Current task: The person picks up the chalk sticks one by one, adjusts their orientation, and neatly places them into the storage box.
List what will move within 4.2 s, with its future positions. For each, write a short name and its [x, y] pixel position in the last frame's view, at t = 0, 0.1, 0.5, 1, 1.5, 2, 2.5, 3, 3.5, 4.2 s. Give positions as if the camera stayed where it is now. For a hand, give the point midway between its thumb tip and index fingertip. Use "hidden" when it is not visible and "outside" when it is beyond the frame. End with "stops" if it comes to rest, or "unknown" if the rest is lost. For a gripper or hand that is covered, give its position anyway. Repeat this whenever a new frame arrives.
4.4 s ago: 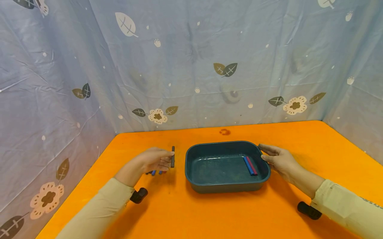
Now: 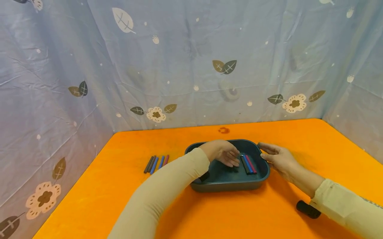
left hand: [241, 156] [240, 153] [229, 142] [212, 140] [196, 143] [186, 144] [170, 145] [159, 146] [149, 152] [150, 164]

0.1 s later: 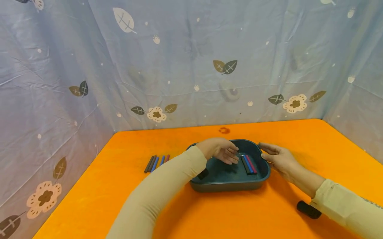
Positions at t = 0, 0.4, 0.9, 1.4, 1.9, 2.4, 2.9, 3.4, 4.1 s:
left hand: [240, 153] [229, 142] [212, 140] [197, 142] [187, 144] [171, 145] [159, 146] [149, 152] [151, 164]

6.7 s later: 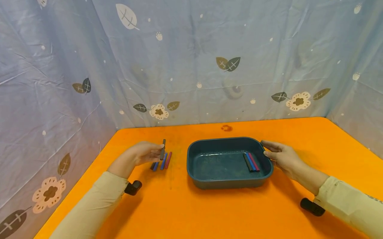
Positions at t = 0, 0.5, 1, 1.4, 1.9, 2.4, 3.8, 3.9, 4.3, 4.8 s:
black chalk stick: [163, 149] [173, 149] [180, 145] [187, 142] [199, 140] [211, 140] [236, 154] [237, 154] [238, 159] [245, 163]
left hand: [165, 149] [176, 148] [183, 143] [189, 141] [202, 140] [214, 140] [240, 153] [241, 154] [242, 158] [244, 160]

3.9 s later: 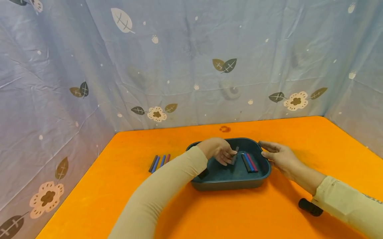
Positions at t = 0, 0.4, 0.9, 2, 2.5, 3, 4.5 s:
black chalk stick: [235, 155] [236, 161] [243, 163] stops
left hand: [239, 155] [240, 159] [242, 161] [213, 138] [198, 143] [183, 144] [150, 160]

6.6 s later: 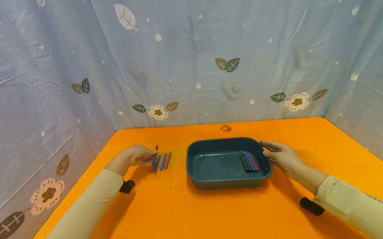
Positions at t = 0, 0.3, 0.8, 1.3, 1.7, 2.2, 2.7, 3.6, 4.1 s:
black chalk stick: [155, 155] [157, 156] [161, 156] [168, 155] [174, 154] [184, 152] [193, 150] [208, 149] [215, 150]
left hand: [157, 155] [159, 155] [163, 155] [170, 155] [177, 154] [186, 152] [196, 150] [211, 148] [218, 149]

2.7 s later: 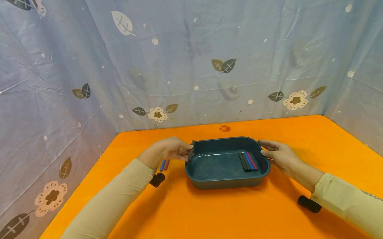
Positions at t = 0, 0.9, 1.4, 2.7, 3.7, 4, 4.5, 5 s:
black chalk stick: [191, 150] [205, 149] [213, 150] [230, 152] [236, 161] [239, 163] stops
left hand: [194, 150] [209, 148] [217, 149] [234, 152] [240, 159] [240, 161] [235, 149] [220, 138]

